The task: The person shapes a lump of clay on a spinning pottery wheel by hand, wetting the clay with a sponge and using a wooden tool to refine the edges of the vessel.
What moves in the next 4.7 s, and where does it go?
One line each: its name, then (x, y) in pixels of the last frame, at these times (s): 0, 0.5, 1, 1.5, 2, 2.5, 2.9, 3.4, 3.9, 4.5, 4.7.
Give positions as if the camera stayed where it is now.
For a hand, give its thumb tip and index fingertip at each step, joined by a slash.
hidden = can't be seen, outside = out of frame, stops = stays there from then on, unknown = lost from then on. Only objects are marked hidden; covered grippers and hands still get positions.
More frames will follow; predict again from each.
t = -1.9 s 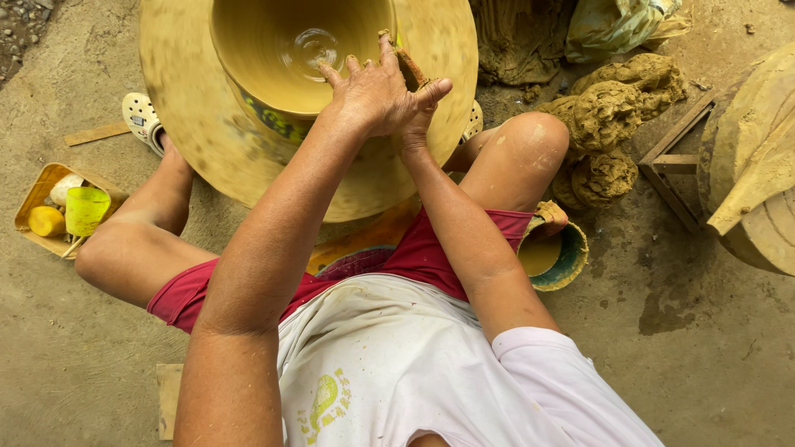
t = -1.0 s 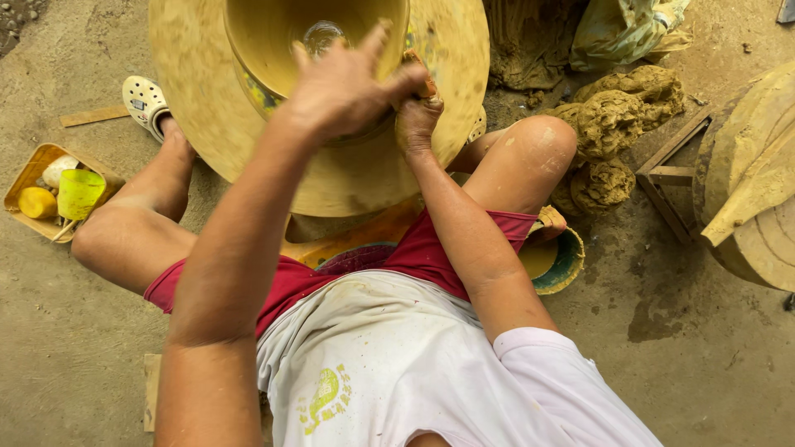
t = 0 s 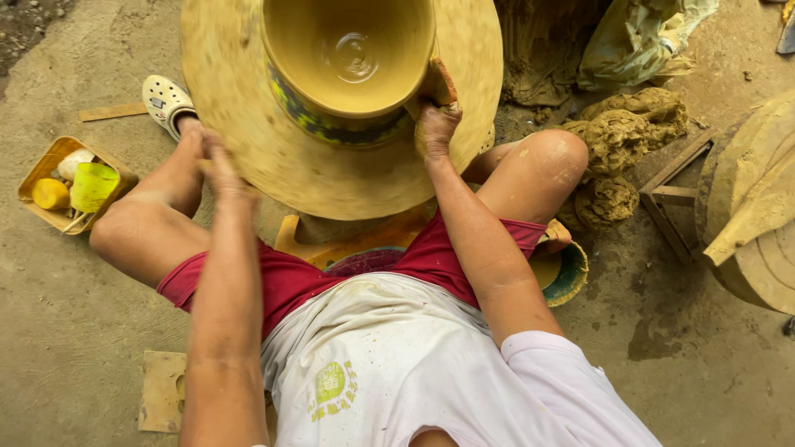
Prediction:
flat wooden shaping tool: (439, 83) (438, 71) (425, 73) (426, 79) (432, 83) (432, 90) (435, 93) (439, 96) stops
left hand: (219, 138)/(216, 149) (390, 125)/(388, 102) (454, 26)/(416, 44) (453, 39)/(410, 51) (453, 42)/(416, 62) (467, 50)/(433, 79) (475, 53)/(431, 66) (484, 64)/(422, 40) (487, 68)/(420, 40) (477, 84)/(413, 46) (470, 91)/(413, 51)

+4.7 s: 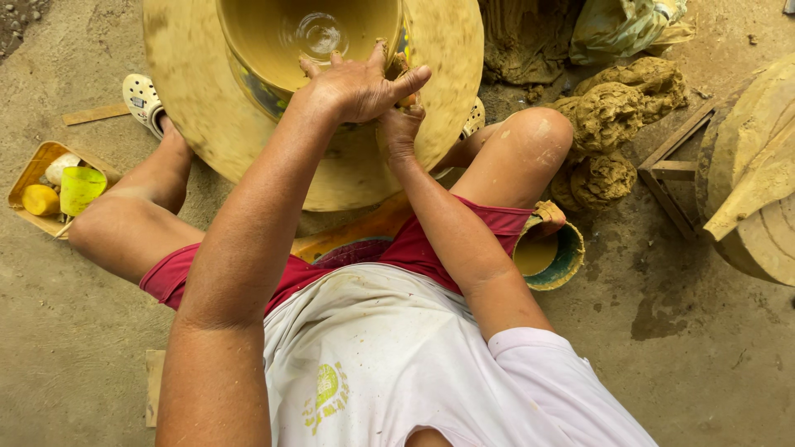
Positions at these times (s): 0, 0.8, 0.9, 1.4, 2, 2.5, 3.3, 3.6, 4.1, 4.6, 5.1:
round pottery wheel: (313, 60) (313, 60) (313, 60) (313, 60) (301, 67) (292, 67) (275, 69) stops
wet clay pot: (311, 35) (305, 33) (308, 28) (298, 26) (298, 26) (298, 26) (289, 15) (290, 10) (295, 12) (298, 16) (300, 19)
flat wooden shaping tool: (409, 92) (397, 83) (399, 80) (595, 121) hidden hidden hidden hidden hidden hidden hidden
left hand: (429, 81)/(374, 41) (366, 140)/(344, 74) (350, 136)/(323, 76) (154, 110)/(105, 92) (170, 115)/(144, 126) (262, 182)/(249, 200) (219, 184)/(217, 187) (219, 185)/(221, 186) (223, 188)/(224, 184) stops
right hand: (380, 90)/(390, 79) (378, 94)/(386, 74) (380, 94)/(387, 74) (551, 143)/(617, 123) (541, 251)/(550, 248) outside/(421, 6) outside outside outside outside (336, 1)/outside

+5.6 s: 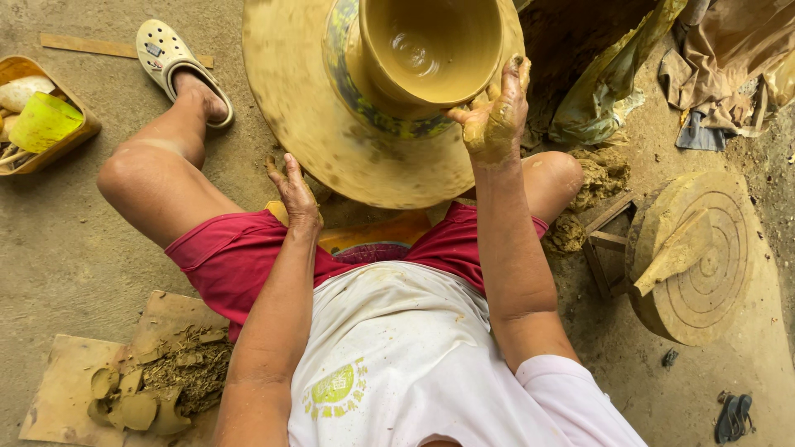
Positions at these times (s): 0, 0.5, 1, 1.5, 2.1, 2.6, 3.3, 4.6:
round pottery wheel: (384, 72) (370, 70) (354, 79) stops
wet clay pot: (430, 43) (382, 52) stops
thin cutting string: hidden hidden hidden hidden hidden hidden (287, 163) (331, 63)
left hand: (286, 156)/(268, 154) (275, 153)/(261, 149) (52, 248)/(11, 247) (50, 204)/(19, 217) outside outside (258, 134)/(264, 85) (52, 55)/(80, 45)
right hand: (520, 58)/(520, 54) (524, 102)/(526, 93) (483, 142)/(500, 122) (500, 126)/(513, 124) (508, 150)/(523, 149) (490, 129)/(503, 118) (329, 147)/(312, 78) (519, 85)/(504, 74)

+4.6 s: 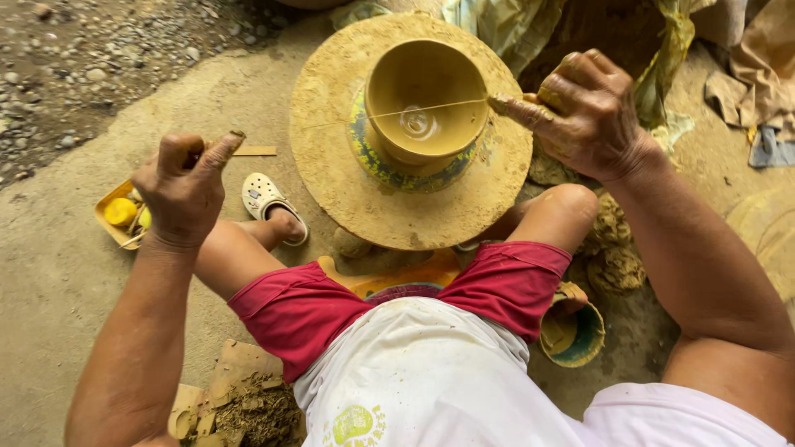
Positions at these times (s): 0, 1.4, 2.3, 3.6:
thin cutting string: (370, 117) hidden (360, 154) (440, 186)
left hand: (217, 141)/(230, 132) (329, 145)/(335, 133) (353, 178)/(345, 173) (370, 260)/(367, 254)
right hand: (513, 106)/(494, 101) (488, 146)/(483, 141) (474, 170)/(462, 151) (460, 230)/(456, 220)

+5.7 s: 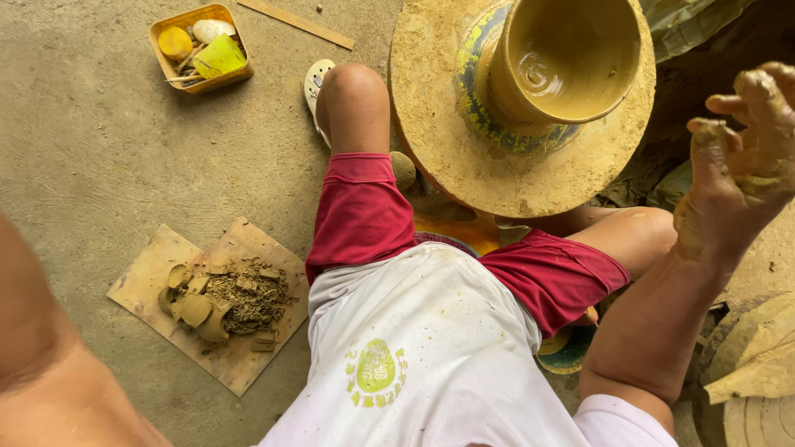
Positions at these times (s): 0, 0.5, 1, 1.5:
thin cutting string: hidden (154, 97) (237, 150) (237, 150)
left hand: outside (176, 101)/(135, 84) (236, 33)/outside (473, 133)/(441, 46)
right hand: (698, 135)/(737, 103) (719, 171)/(756, 146) outside (545, 178)/(574, 135)

